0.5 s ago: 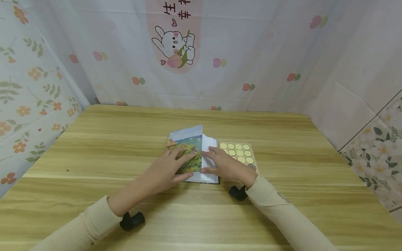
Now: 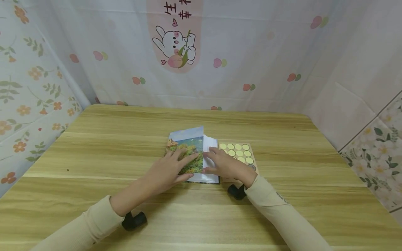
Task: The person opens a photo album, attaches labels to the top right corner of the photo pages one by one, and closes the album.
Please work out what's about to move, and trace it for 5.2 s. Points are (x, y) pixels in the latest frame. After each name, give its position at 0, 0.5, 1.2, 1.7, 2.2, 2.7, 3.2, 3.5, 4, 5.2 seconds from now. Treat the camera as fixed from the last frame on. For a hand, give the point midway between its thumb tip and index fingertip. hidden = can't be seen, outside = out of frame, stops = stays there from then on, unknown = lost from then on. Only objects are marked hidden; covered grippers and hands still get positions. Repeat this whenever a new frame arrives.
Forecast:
left hand: (198, 165) (201, 168) (205, 172) (206, 171) (204, 167) (203, 166) (200, 167) (197, 166) (193, 165) (166, 158)
right hand: (204, 163) (208, 166) (212, 170) (211, 170) (210, 168) stops

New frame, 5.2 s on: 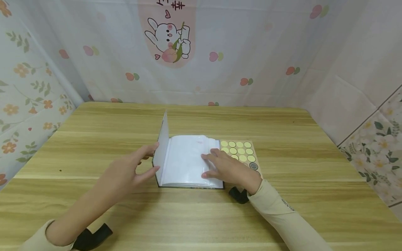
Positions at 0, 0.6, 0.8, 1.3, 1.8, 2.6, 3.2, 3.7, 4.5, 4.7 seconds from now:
photo album with a painted landscape cover: (187, 160) (175, 159) (174, 160) (171, 161) stops
left hand: (160, 157) (130, 161) (124, 162) (119, 171) (120, 178) (138, 168) (177, 165) (188, 170) (190, 173) (191, 173)

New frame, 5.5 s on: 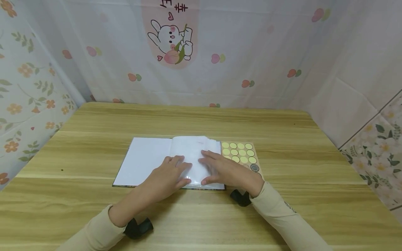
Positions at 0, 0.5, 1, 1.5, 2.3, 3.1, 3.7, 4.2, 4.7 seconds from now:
left hand: (192, 174) (192, 174) (191, 177) (193, 179) (186, 175) (178, 167) (159, 154) (138, 156) (132, 165)

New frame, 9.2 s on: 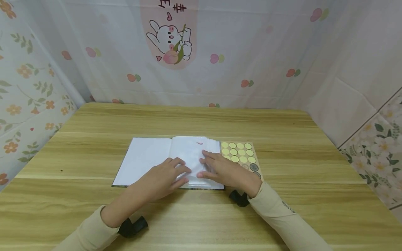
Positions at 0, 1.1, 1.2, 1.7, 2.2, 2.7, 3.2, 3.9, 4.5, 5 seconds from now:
left hand: (190, 177) (184, 170) (183, 169) (175, 163) (161, 157) (145, 156) (132, 169) (126, 176) (126, 176) (143, 161)

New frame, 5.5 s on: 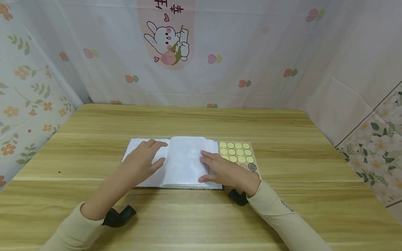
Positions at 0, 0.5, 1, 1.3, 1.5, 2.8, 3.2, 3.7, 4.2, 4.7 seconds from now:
left hand: (166, 153) (181, 162) (187, 175) stops

